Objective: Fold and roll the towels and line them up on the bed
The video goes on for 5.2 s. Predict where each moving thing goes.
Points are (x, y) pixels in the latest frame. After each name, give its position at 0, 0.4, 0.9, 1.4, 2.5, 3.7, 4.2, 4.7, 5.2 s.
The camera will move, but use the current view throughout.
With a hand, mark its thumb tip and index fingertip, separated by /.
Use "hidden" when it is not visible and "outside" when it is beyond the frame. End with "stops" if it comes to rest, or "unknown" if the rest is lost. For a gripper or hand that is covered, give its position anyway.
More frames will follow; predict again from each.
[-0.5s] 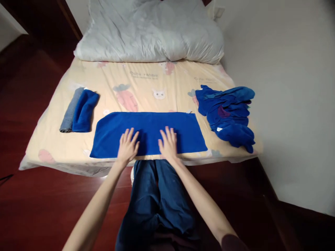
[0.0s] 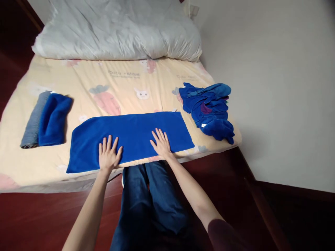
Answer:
left hand: (121, 148)/(117, 137) (97, 153)/(89, 143) (132, 145)/(135, 137) (92, 125)/(92, 121) (134, 135)/(133, 126) (110, 149)/(107, 136) stops
right hand: (151, 140)/(152, 131) (173, 136)/(176, 128) (138, 142)/(138, 132) (137, 142)/(138, 132) (138, 143)/(139, 133) (135, 140)/(136, 130) (141, 137)/(137, 128) (166, 116)/(167, 109) (172, 115)/(172, 109)

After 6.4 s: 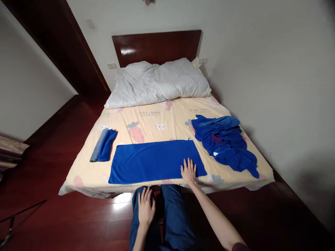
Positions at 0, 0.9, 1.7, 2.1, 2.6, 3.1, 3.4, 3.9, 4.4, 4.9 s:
blue towel: (157, 161) (157, 160) (141, 163) (126, 165) (132, 190) (152, 220) (155, 205) (143, 137) (151, 155) (152, 158)
left hand: (152, 197)/(152, 188) (160, 178)/(161, 177) (109, 173)/(116, 172) (61, 143)/(74, 144) (62, 158)/(72, 151) (91, 219)/(99, 205) (115, 169)/(117, 168) (115, 149)/(115, 147) (134, 174)/(134, 173) (134, 183)/(134, 181)
right hand: (183, 165)/(184, 159) (154, 142)/(155, 142) (157, 128)/(161, 121) (165, 123)/(171, 115) (187, 151)/(190, 133) (209, 191)/(206, 175) (186, 157)/(189, 151) (175, 142)/(178, 137) (169, 167)/(174, 168) (175, 173)/(180, 172)

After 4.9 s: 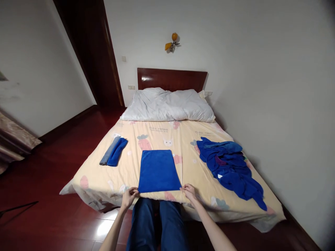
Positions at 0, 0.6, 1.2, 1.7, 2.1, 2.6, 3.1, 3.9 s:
left hand: (139, 191)/(139, 190) (140, 191)/(138, 189) (143, 162)/(142, 162) (146, 151)/(147, 150) (154, 156)/(152, 151) (149, 173)/(148, 165) (146, 196)/(146, 184) (140, 192)/(145, 187)
right hand: (181, 188)/(185, 189) (179, 191)/(183, 192) (175, 166)/(175, 163) (165, 157)/(166, 153) (165, 157)/(167, 152) (169, 170)/(171, 162) (172, 194)/(173, 182) (180, 196)/(173, 185)

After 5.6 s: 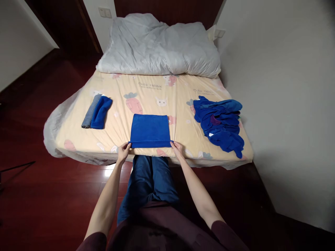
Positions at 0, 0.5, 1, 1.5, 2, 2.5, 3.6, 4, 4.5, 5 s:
blue towel: (150, 131) (150, 132) (150, 132) (150, 131) (150, 132) (150, 132) (150, 138) stops
left hand: (131, 143)/(132, 143) (130, 143)/(132, 144) (131, 141)/(132, 144) (131, 141)/(131, 142) (125, 147)/(125, 142) (134, 148)/(138, 140) (129, 150)/(132, 147) (129, 147)/(129, 147) (128, 144)/(129, 147) (128, 144)/(129, 147)
right hand: (171, 142)/(174, 147) (170, 141)/(172, 147) (170, 140)/(171, 146) (169, 140)/(170, 146) (179, 143)/(177, 140) (166, 148)/(163, 140) (172, 151)/(168, 148) (172, 146)/(172, 150) (172, 145)/(172, 150) (172, 144)/(171, 147)

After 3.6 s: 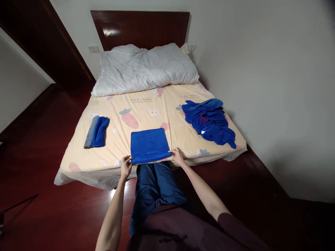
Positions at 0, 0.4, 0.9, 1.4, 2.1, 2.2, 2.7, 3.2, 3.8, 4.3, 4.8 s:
left hand: (132, 161)/(134, 158) (131, 158)/(132, 158) (130, 156)/(132, 159) (130, 156)/(131, 158) (132, 160)/(132, 155) (135, 161)/(138, 155) (136, 156)/(140, 149) (133, 160)/(135, 155) (132, 154)/(132, 155) (132, 152)/(131, 154) (142, 161)/(145, 152)
right hand: (172, 155)/(168, 152) (170, 150)/(172, 154) (170, 149)/(172, 153) (171, 148)/(170, 152) (172, 150)/(171, 147) (169, 153)/(166, 148) (165, 151)/(159, 146) (169, 152)/(166, 149) (170, 147)/(170, 149) (172, 145)/(172, 147) (167, 154)/(162, 148)

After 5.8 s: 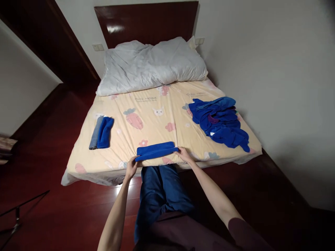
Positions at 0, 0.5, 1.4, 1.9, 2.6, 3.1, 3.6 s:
blue towel: (156, 151) (156, 149) (156, 149) (158, 149) (151, 145) (108, 147) (89, 141)
left hand: (138, 160)/(140, 156) (137, 152)/(137, 152) (150, 156)/(147, 146) (148, 152)/(149, 148) (147, 157)/(146, 146) (118, 159)/(112, 154) (104, 152)/(93, 149)
right hand: (174, 151)/(173, 150) (174, 145)/(176, 150) (164, 153)/(163, 145) (173, 150)/(174, 150) (149, 140)/(152, 137) (85, 150)/(94, 146) (65, 141)/(74, 137)

